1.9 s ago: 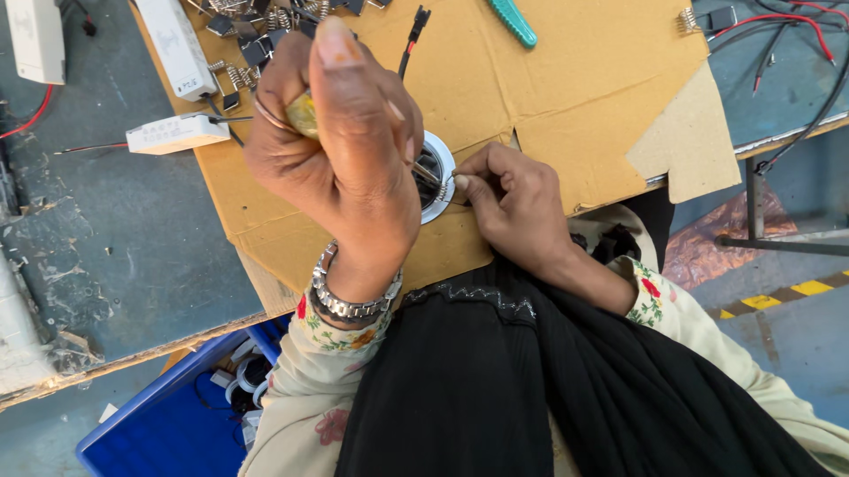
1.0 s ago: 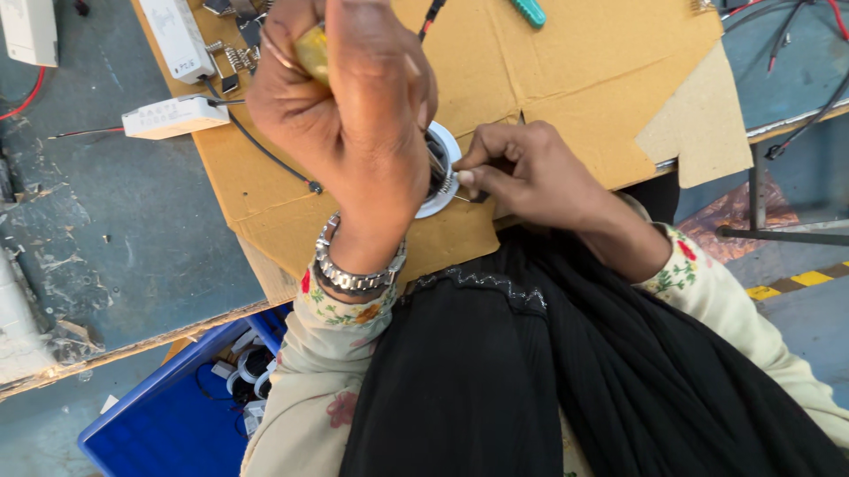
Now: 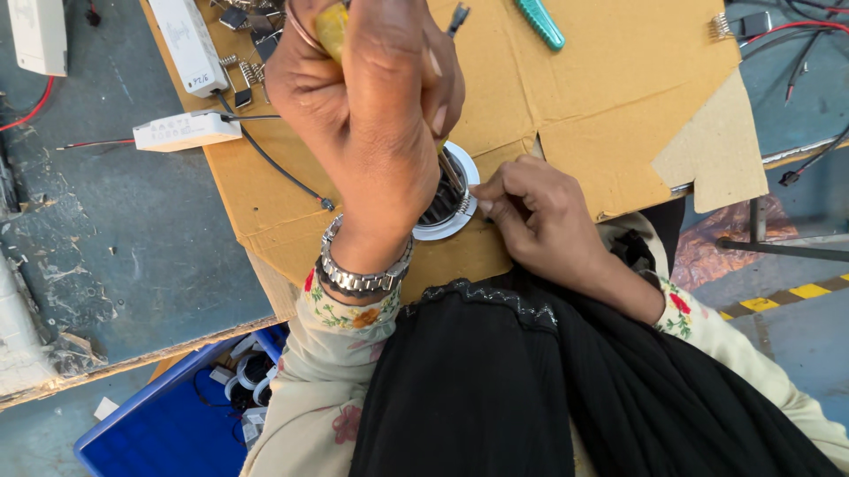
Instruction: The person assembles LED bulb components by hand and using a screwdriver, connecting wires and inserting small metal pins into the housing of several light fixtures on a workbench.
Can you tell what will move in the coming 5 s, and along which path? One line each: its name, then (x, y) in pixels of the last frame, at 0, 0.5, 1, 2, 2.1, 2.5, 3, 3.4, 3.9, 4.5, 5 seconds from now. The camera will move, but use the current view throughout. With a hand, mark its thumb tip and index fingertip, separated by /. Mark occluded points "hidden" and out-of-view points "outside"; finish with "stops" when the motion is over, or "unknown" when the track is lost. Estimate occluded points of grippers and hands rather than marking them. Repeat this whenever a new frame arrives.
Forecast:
yellow-handled screwdriver: (340, 37) (407, 135) (428, 70) outside stops
black finned downlight with white rim: (443, 192) (424, 177) (424, 177) (395, 127) (390, 128) (388, 123) (388, 123) (388, 123) (479, 146) (459, 153) (444, 163)
metal spring clip with black tab: hidden outside outside outside (626, 20) (463, 281) (505, 242) (529, 219) (549, 176) (494, 168) (465, 170)
left hand: (382, 13)/(393, 63) (362, 7)/(382, 52) (543, 10)/outside (363, 175)/(412, 130) (371, 167)/(367, 123) (517, 245)/(491, 238) (510, 215)/(490, 251) (454, 251)/(417, 153) (490, 191)/(495, 133) (487, 190)/(468, 143) (477, 180)/(455, 155)
right hand: (486, 198)/(487, 194) (474, 192)/(482, 188) (472, 199)/(480, 189) outside (628, 20)/(621, 6) (525, 219)/(514, 209) (530, 244)/(525, 219) (533, 206)/(525, 184) (546, 170)/(535, 173) (526, 182)/(512, 184) (518, 183)/(514, 189)

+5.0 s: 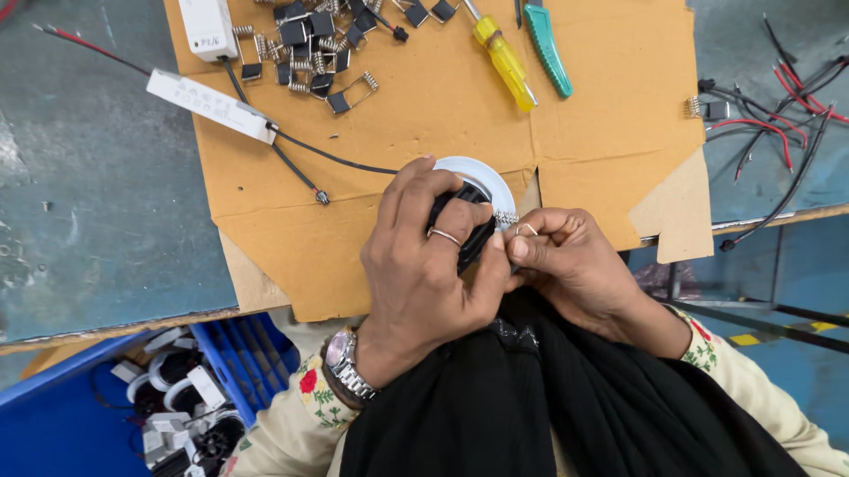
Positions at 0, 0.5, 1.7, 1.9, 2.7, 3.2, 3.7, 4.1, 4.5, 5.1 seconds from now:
black finned downlight with white rim: (467, 212) (462, 215) (461, 210) (460, 210) (472, 212) (488, 239) (508, 230) (509, 231) (509, 231) (510, 221)
metal spring clip with black tab: (511, 228) (506, 233) (518, 234) (515, 233) (508, 225) (524, 256) (543, 250) (549, 251) stops
left hand: (498, 234)/(481, 207) (506, 225)/(465, 215) (512, 229)/(480, 212) (507, 230)/(482, 213) (501, 232)/(490, 222) (494, 230)/(489, 214) (513, 242)/(518, 224) (515, 245)/(522, 228) (517, 245)/(523, 228) (530, 225)/(531, 188)
right hand: (517, 239)/(511, 243) (513, 247)/(508, 253) (525, 245)/(522, 250) (523, 245)/(521, 248) (530, 228)/(527, 218) (528, 249)/(534, 246) (532, 226)/(535, 225) (538, 231)/(538, 225) (536, 236)/(535, 230) (532, 251)/(536, 249)

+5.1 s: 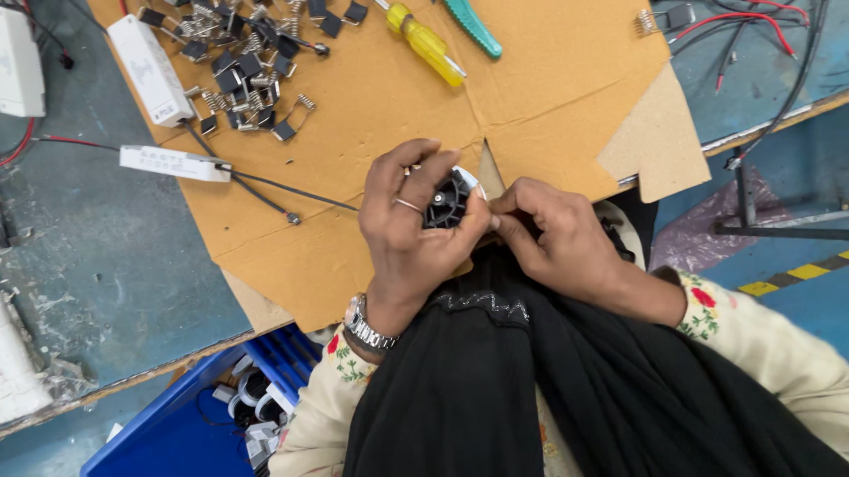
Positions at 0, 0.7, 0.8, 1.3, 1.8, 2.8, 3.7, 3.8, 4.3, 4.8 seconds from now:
black finned downlight with white rim: (440, 199) (430, 186) (428, 183) (430, 180) (408, 192) (33, 376) (8, 312) (8, 312) (8, 312) hidden
black finned downlight with white rim: hidden hidden hidden hidden hidden hidden hidden hidden (218, 97) (371, 217)
metal spring clip with black tab: (488, 216) (481, 199) (478, 199) (478, 202) (461, 219) hidden hidden hidden hidden hidden
left hand: (472, 194)/(452, 161) (468, 184)/(423, 138) (466, 179)/(420, 135) (467, 183)/(428, 136) (446, 195)/(406, 143) (43, 350)/outside unknown
right hand: (495, 216)/(499, 213) (495, 204)/(504, 198) (487, 200)/(502, 199) (495, 206)/(507, 204) (477, 220)/(484, 213) (403, 234)/(384, 225) (362, 153)/(349, 148) (353, 168)/(340, 163) (356, 57)/(342, 50) (784, 89)/outside

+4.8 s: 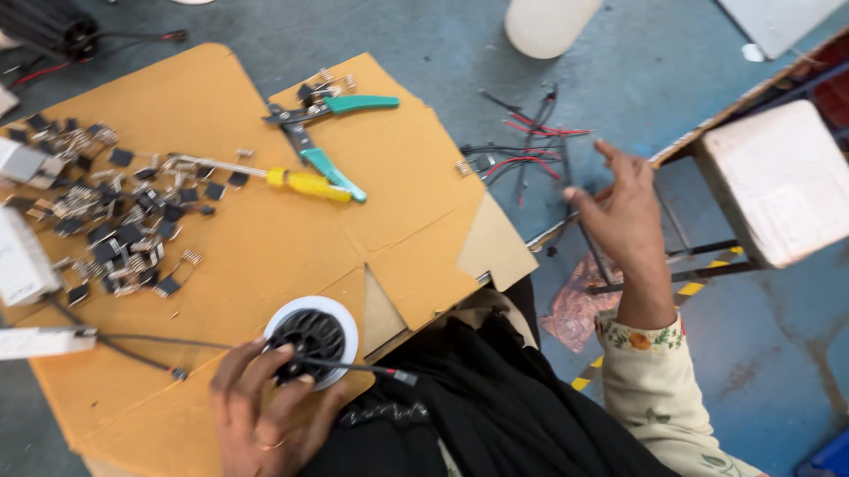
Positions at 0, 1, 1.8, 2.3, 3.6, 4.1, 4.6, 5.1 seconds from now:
black finned downlight with white rim: (308, 344) (298, 341) (268, 341) stops
metal spring clip with black tab: (475, 166) (472, 164) (459, 182) (237, 355) (206, 364) (326, 373) (284, 386) (305, 394)
bunch of red and black wires: (531, 139) (531, 139) (531, 139) (527, 131) (722, 55) (561, 86) hidden hidden
left hand: (342, 380)/(312, 371) (328, 344)/(300, 319) (380, 326)/(356, 302) (205, 379)/(220, 380) (233, 395)/(224, 395) (359, 368)/(351, 361) (353, 360)/(345, 360) (362, 375)/(353, 403)
right hand: (565, 190)/(593, 137) (481, 172)/(467, 156) (465, 178)/(475, 178) (559, 162)/(516, 103) (592, 56)/(592, 52) (367, 348)/(334, 328) (354, 328)/(327, 330) (369, 367)/(366, 359)

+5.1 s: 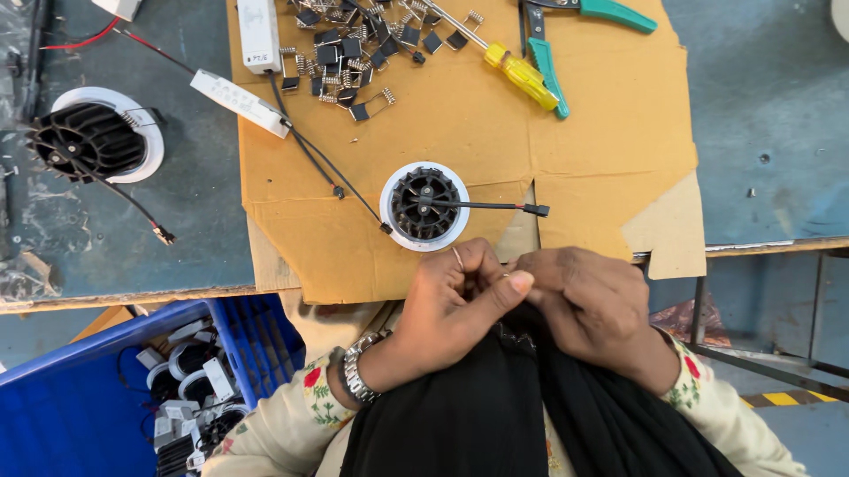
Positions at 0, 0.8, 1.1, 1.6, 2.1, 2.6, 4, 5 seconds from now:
black finned downlight with white rim: (424, 205) (481, 209) (488, 201) (514, 240) (514, 219) (496, 212) (503, 215) (504, 214)
metal spring clip with black tab: (511, 269) (518, 250) (533, 253) (520, 253) (514, 260) (515, 266) (529, 257) (524, 248)
left hand: (519, 282)/(490, 298) (463, 213)/(511, 192) (465, 214)/(510, 205) (508, 252)/(543, 209) (524, 253)/(542, 206) (552, 247)/(537, 222) (537, 244)/(542, 228) (531, 241)/(542, 220)
right hand: (523, 279)/(529, 270) (528, 258)/(512, 242) (543, 260)/(525, 246) (535, 260)/(512, 250) (527, 266)/(506, 261) (519, 279)/(505, 290) (531, 254)/(538, 250) (528, 259)/(539, 250)

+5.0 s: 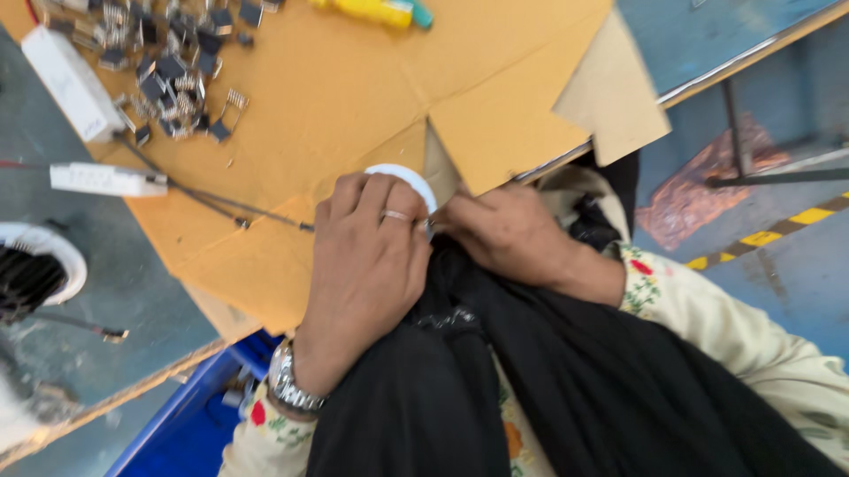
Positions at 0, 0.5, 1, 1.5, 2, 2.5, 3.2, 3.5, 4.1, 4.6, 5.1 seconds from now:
yellow-handled screwdriver: (361, 7) (361, 7) (361, 7) (361, 7) (361, 7) outside (188, 234) (195, 239) (219, 246) (244, 240) (242, 198)
black finned downlight with white rim: (398, 196) (399, 216) (341, 228) (339, 198) (343, 209) (343, 209) (343, 209) (343, 209) (355, 209) (351, 189) (364, 192)
metal spring clip with black tab: (432, 225) (441, 231) (397, 237) (388, 207) (383, 213) (387, 223) (383, 233) (385, 231) (386, 235) (388, 220) (399, 210)
left hand: (419, 229)/(418, 203) (422, 226)/(381, 177) (381, 233)/(337, 177) (341, 232)/(293, 144) (257, 33)/outside (42, 31)/(77, 16) (32, 305)/(182, 213) (100, 297)/(109, 220) (195, 273)/(182, 219) (237, 261)/(224, 216) (162, 192)/(186, 166)
right hand: (444, 233)/(448, 221) (451, 241)/(453, 231) (426, 246)/(425, 233) (401, 218)/(405, 207) (389, 225)/(395, 213) (393, 231)/(401, 223) (388, 242)/(398, 234) (391, 240)/(401, 230) (391, 242)/(403, 232) (403, 226)/(407, 222) (413, 200)/(415, 197)

